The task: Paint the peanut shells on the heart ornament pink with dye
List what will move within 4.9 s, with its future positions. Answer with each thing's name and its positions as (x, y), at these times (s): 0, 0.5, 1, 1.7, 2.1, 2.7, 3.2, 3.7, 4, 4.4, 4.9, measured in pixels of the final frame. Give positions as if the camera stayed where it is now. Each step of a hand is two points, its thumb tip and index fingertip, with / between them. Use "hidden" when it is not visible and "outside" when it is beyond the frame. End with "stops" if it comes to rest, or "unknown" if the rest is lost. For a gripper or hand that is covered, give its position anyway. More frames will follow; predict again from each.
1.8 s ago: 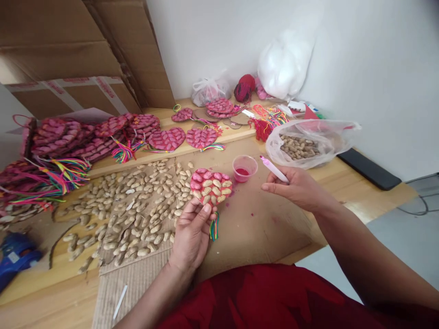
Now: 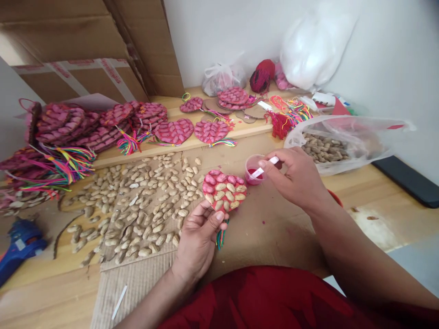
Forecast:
white pen-style brush with pink tip: (264, 167) (265, 167) (273, 173) (242, 198) (242, 200) (245, 202) (246, 200) (246, 198) (250, 199) (250, 196) (250, 196)
left hand: (224, 213)/(217, 204) (225, 212)/(219, 204) (227, 214)/(222, 201) (228, 213)/(222, 197) (229, 214)/(223, 196) (230, 216)/(224, 196) (230, 217)/(224, 197) stops
right hand: (260, 163)/(263, 167) (260, 163)/(267, 169) (275, 165)/(271, 165) (241, 203)/(236, 193) (242, 205)/(237, 197) (243, 207)/(237, 201) (244, 204)/(241, 196) (246, 203)/(241, 195) (249, 203)/(243, 195) (250, 200)/(244, 192) (251, 198)/(245, 192)

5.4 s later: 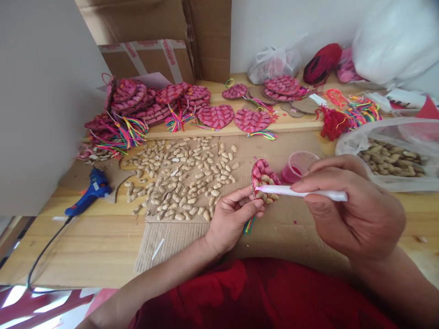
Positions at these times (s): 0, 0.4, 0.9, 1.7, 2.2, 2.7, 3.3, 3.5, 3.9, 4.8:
white pen-style brush with pink tip: (301, 192) (302, 190) (295, 196) (281, 210) (290, 203) (288, 205) (289, 201) (292, 200) (293, 193) (294, 182)
left hand: (266, 203)/(262, 188) (265, 203)/(262, 187) (264, 201)/(262, 189) (262, 201)/(258, 185) (262, 199)/(259, 185) (262, 200)/(258, 185) (261, 198)/(257, 184) (260, 197)/(258, 186) stops
right hand: (303, 194)/(297, 187) (302, 192)/(297, 183) (292, 199)/(289, 192) (270, 213)/(275, 208) (280, 206)/(281, 198) (278, 207)/(278, 199) (279, 205)/(282, 197) (280, 203)/(282, 195) (285, 196)/(285, 189) (288, 187)/(287, 178)

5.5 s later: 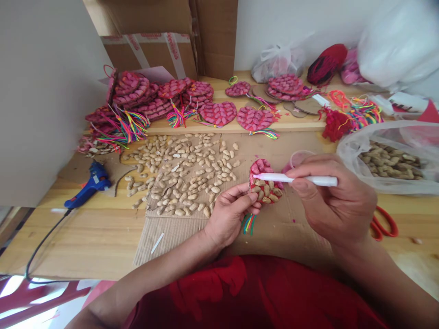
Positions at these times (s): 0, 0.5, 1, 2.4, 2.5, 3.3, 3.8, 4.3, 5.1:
white pen-style brush with pink tip: (296, 179) (339, 155) (312, 164) (294, 181) (292, 181) (294, 181) (290, 181) (294, 176) (297, 175)
right hand: (291, 181)/(288, 174) (339, 151)/(336, 150) (306, 160)/(313, 161) (290, 183)/(287, 178) (289, 184)/(286, 178) (289, 184)/(288, 177) (287, 185)/(286, 177) (294, 178)/(290, 172) (296, 175)/(292, 171)

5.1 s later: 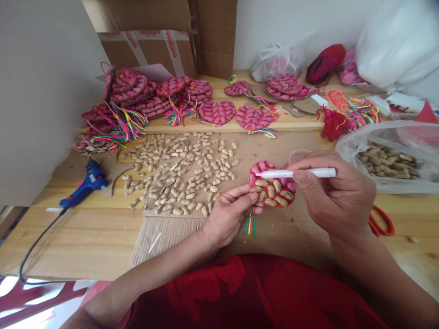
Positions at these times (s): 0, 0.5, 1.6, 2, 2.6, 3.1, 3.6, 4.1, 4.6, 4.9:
white pen-style brush with pink tip: (296, 174) (295, 177) (299, 180) (292, 182) (300, 175) (297, 175) (298, 176) (294, 181) (292, 184) (289, 189)
right hand: (295, 174)/(291, 170) (291, 177)/(289, 171) (293, 181)/(292, 177) (287, 186)/(286, 179) (296, 174)/(293, 170) (297, 174)/(294, 169) (293, 178)/(292, 173) (287, 183)/(288, 177) (285, 187)/(287, 180) (282, 192)/(284, 187)

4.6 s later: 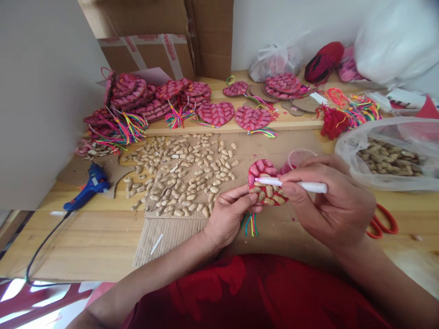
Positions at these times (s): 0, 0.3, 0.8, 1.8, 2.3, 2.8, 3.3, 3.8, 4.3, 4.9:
heart-shaped peanut shell ornament: (266, 184) (264, 183) (267, 183) (268, 181) (261, 177) (261, 177) (262, 177) stops
white pen-style brush with pink tip: (291, 184) (288, 189) (294, 184) (331, 164) (314, 160) (308, 163) (335, 157) (317, 174) (313, 173) (307, 181)
left hand: (260, 195)/(260, 187) (260, 195)/(261, 186) (261, 196)/(261, 187) (258, 194)/(259, 187) (252, 192)/(250, 184) (254, 193)/(251, 184) (256, 193)/(251, 183) (259, 196)/(255, 183) stops
right hand: (284, 187)/(285, 180) (281, 192)/(282, 186) (287, 185)/(288, 178) (326, 161)/(323, 157) (309, 155)/(312, 156) (304, 158)/(306, 161) (327, 153)/(332, 152) (314, 172)/(313, 167) (305, 175)/(307, 169) (297, 184)/(298, 178)

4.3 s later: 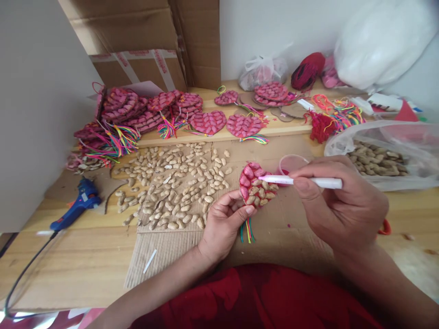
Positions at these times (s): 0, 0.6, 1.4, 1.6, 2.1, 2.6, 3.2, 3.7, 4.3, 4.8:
white pen-style brush with pink tip: (300, 181) (296, 189) (289, 188) (292, 188) (289, 189) (294, 182) (292, 181) (291, 185) (295, 181) (291, 186)
left hand: (256, 208)/(250, 193) (255, 208)/(250, 193) (255, 208)/(252, 194) (255, 208)/(252, 194) (253, 206)/(251, 193) (253, 206)/(250, 193) (253, 206)/(251, 192) (250, 203)/(247, 194) stops
right hand: (294, 182)/(294, 178) (287, 192)/(287, 186) (284, 190)/(286, 184) (284, 190)/(285, 184) (283, 192)/(284, 186) (289, 185)/(288, 180) (287, 183)/(287, 178) (286, 186)/(286, 180) (289, 183)/(288, 177) (288, 186)/(288, 182)

